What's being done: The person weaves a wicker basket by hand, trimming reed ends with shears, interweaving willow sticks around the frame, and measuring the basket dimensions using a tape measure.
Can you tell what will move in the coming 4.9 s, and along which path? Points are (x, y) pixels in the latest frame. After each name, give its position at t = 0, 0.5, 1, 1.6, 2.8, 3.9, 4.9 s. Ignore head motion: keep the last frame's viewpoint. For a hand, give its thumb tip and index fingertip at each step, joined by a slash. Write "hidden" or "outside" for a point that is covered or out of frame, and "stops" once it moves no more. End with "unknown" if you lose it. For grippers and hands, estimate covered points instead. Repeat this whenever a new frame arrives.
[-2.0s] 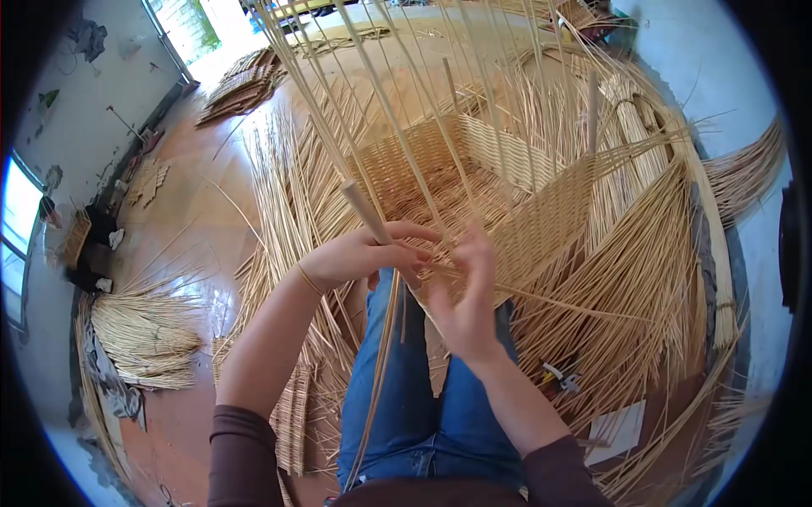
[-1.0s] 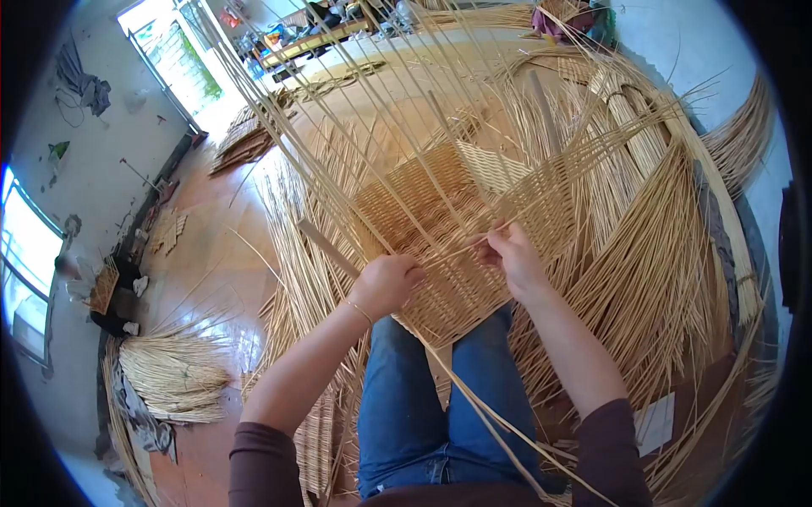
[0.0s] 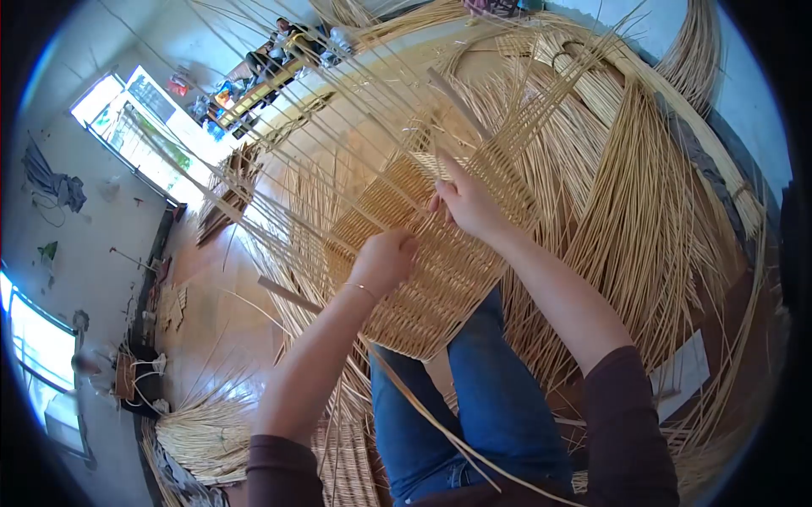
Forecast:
wicker basket with upright stakes: (425, 241) (425, 237) (431, 235) (410, 257) (403, 261) (413, 249) (423, 242)
left hand: (411, 243)/(410, 242) (412, 241)/(415, 226) (450, 183)/(447, 189) (343, 297)/(335, 304) (365, 335)/(356, 319) (363, 328)/(357, 319) (403, 278)/(402, 271)
right hand: (438, 184)/(433, 150) (443, 155)/(444, 118) (447, 145)/(428, 128) (475, 184)/(490, 191) (432, 284)/(433, 284) (299, 244)/(289, 224) (437, 217)/(443, 200)

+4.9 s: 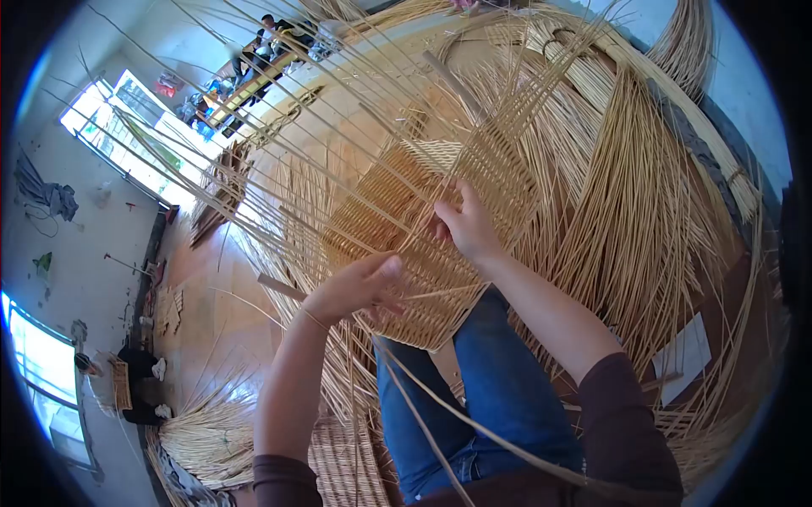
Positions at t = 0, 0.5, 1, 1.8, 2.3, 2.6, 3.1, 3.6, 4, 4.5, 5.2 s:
wicker basket with upright stakes: (425, 228) (431, 227) (425, 221) (407, 231) (372, 264) (358, 278) (364, 265) (366, 249) (379, 229) (397, 240) (431, 227)
left hand: (407, 266)/(405, 258) (395, 253)/(392, 247) (430, 186)/(435, 193) (372, 188)/(383, 177) (380, 363)/(383, 359) (399, 360)/(382, 349) (358, 347)/(362, 350) (361, 299)/(354, 266) (363, 295)/(363, 268) (343, 294)/(352, 290) (386, 282)/(381, 283)
right hand: (439, 202)/(443, 185) (373, 169)/(360, 139) (434, 159)/(417, 141) (419, 261)/(412, 236) (424, 340)/(409, 326) (394, 364)/(392, 359) (383, 321)/(376, 292) (378, 309)/(376, 300) (375, 310)/(366, 289) (431, 324)/(425, 321) (365, 231)/(340, 216)

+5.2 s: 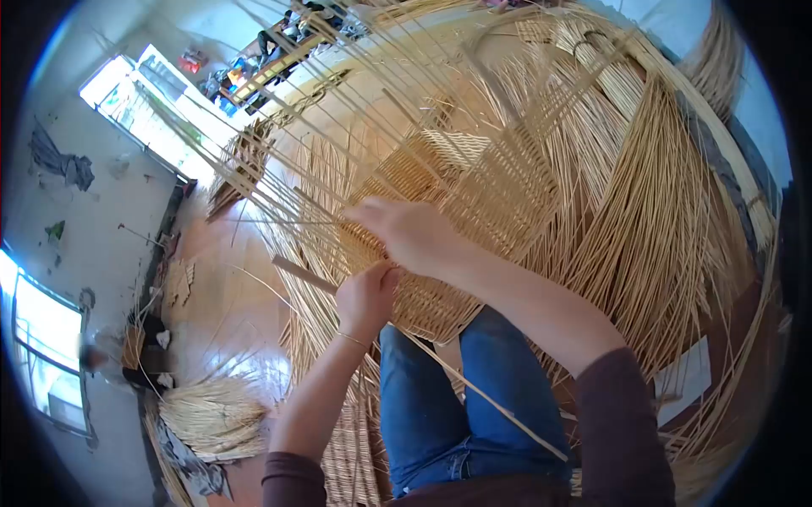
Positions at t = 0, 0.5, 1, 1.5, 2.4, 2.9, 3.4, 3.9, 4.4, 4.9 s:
wicker basket with upright stakes: (447, 222) (451, 222) (456, 225) (449, 229) (393, 248) (394, 238) (408, 238) (423, 228) (440, 226) (401, 249)
left hand: (396, 273)/(391, 274) (390, 271)/(387, 266) (432, 217)/(430, 224) (432, 219)/(427, 210) (361, 323)/(352, 295) (385, 320)/(385, 300) (382, 308)/(373, 295) (387, 262)/(387, 243) (412, 242)/(411, 235) (376, 337)/(377, 331)
right hand: (378, 221)/(354, 203) (336, 204)/(311, 190) (450, 178)/(433, 154) (477, 153)/(473, 151) (376, 354)/(366, 342) (448, 302)/(445, 300) (346, 228)/(329, 188) (430, 210)/(422, 181) (450, 176)/(447, 157) (397, 322)/(390, 305)

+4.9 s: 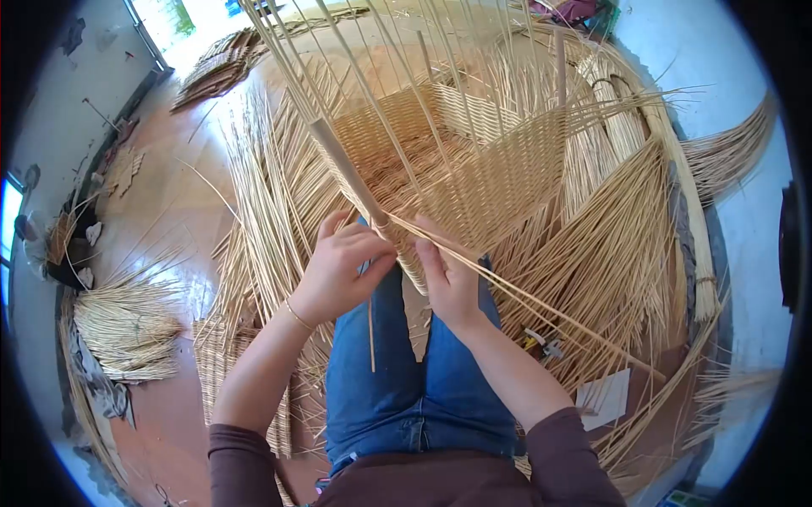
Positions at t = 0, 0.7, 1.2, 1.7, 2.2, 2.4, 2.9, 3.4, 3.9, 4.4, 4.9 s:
wicker basket with upright stakes: (450, 171) (430, 165) (429, 169) (448, 163) (438, 177) (440, 179) (431, 177) (433, 174) (430, 176) (434, 169) (430, 167)
left hand: (388, 258)/(389, 252) (398, 271)/(381, 252) (366, 223)/(357, 224) (395, 197)/(400, 173) (381, 188)/(386, 189) (386, 191)/(391, 196) (376, 212)/(387, 192) (410, 241)/(413, 221) (417, 227)/(411, 215) (414, 231)/(393, 210) (416, 236)/(399, 227)
right hand: (418, 247)/(414, 227) (378, 267)/(392, 269) (392, 233)/(403, 207) (401, 214)/(409, 183) (446, 161)/(453, 143) (441, 148)/(419, 104) (425, 263)/(429, 240) (452, 246)/(448, 239) (443, 164)/(456, 126) (405, 141)/(407, 135) (425, 144)/(420, 147)

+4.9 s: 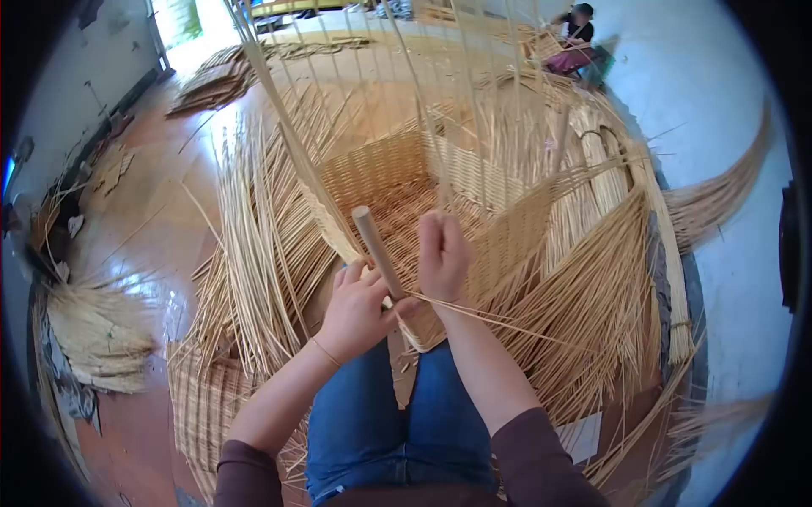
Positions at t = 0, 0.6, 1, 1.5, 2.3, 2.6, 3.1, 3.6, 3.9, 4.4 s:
wicker basket with upright stakes: (425, 226) (433, 224) (453, 226) (443, 226) stops
left hand: (414, 306)/(397, 294) (415, 102)/(388, 69) (609, 152)/(587, 159) (336, 306)/(337, 292) (377, 374)/(380, 369) (442, 407)/(447, 399) unknown
right hand: (434, 220)/(427, 222) (437, 193)/(435, 214) (425, 207)/(447, 181) (465, 362)/(470, 349) (457, 371)/(460, 357) (456, 372)/(460, 357) (459, 382)/(465, 369) (487, 401)/(484, 397) (497, 397)/(498, 400) (516, 373)/(501, 385)

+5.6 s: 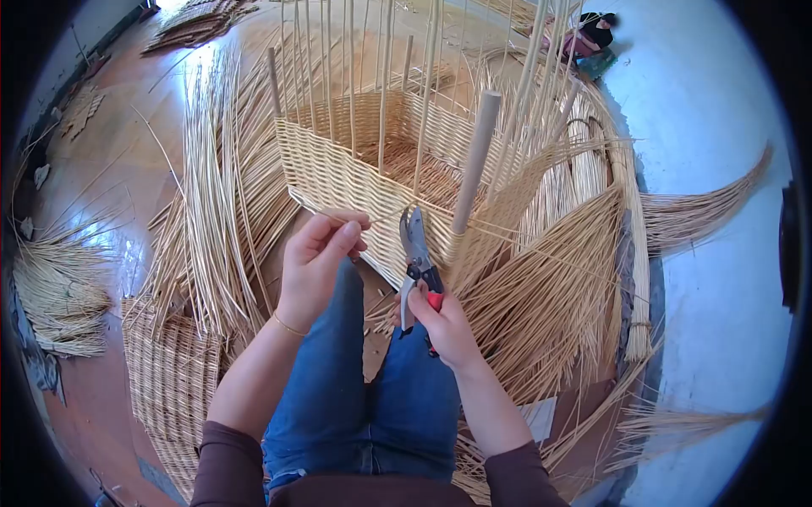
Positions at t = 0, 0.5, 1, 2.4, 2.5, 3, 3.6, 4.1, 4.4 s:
wicker basket with upright stakes: (412, 184) (430, 182) (454, 195) (438, 200) (438, 200) (461, 234) (462, 256) (477, 259) (479, 252)
red and white handled pruning shears: (420, 273) (430, 312) (459, 324) (430, 407) (439, 411) (483, 412) (499, 382) (512, 325) (531, 247)
left hand: (351, 226)/(363, 220) (357, 247)/(352, 245) (418, 240)/(430, 237) (346, 231)/(359, 243) (311, 209)/(331, 230) (317, 145)/(314, 171) (474, 114)/(474, 58) (566, 185)/(543, 170) (554, 183)/(536, 168)
right hand: (413, 291)/(403, 291) (433, 328)/(404, 307) (464, 331)/(438, 305) (435, 402)/(404, 389) (442, 406)/(413, 393) (478, 409)/(447, 390) (496, 382)/(458, 360) (516, 320)/(461, 340) (535, 243)/(484, 271)

